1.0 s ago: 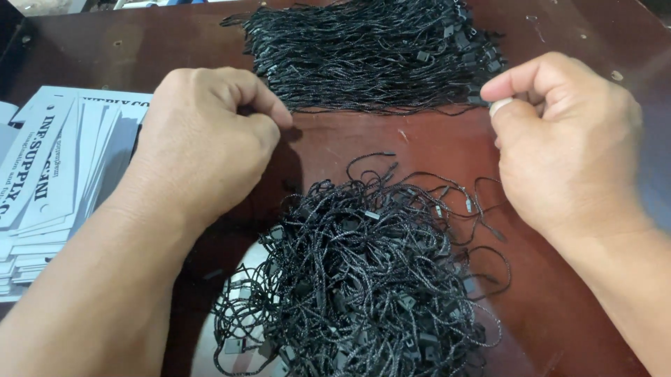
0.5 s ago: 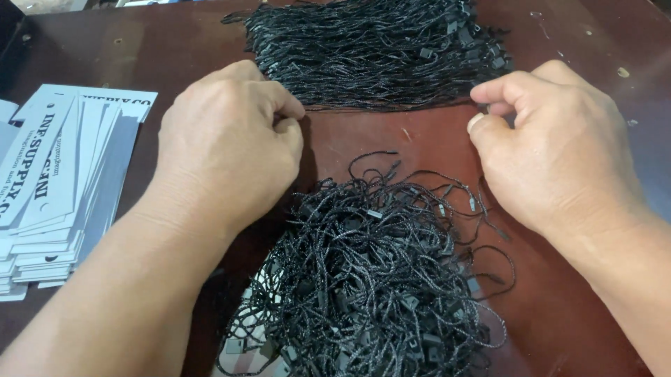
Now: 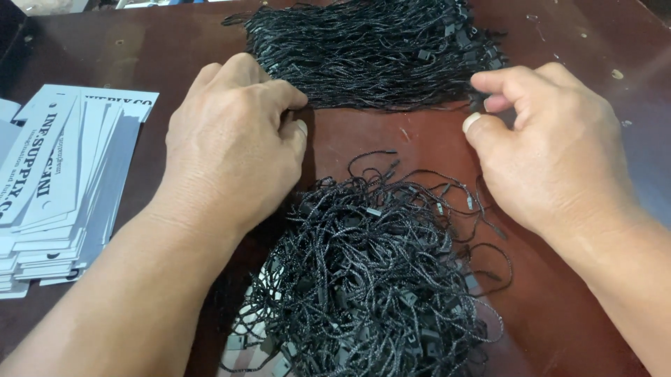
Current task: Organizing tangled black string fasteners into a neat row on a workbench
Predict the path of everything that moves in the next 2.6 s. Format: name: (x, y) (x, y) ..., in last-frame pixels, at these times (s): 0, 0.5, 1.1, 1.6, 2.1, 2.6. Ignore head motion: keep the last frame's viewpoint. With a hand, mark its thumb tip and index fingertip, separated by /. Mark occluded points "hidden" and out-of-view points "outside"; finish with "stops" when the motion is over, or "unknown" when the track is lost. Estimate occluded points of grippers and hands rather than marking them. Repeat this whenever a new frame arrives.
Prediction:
black string fastener: hidden hidden (386, 165) (418, 175) (404, 167) (417, 169)
left hand: (292, 119)/(300, 105) (396, 184)/(388, 191) (393, 159)/(372, 173) (425, 160)/(396, 186) (414, 159)/(396, 185) (369, 181)/(371, 199)
right hand: (481, 119)/(474, 87) (466, 126)/(457, 121) (433, 152)/(437, 155) (410, 173)/(432, 179) (415, 171)/(427, 162) (457, 135)/(455, 135)

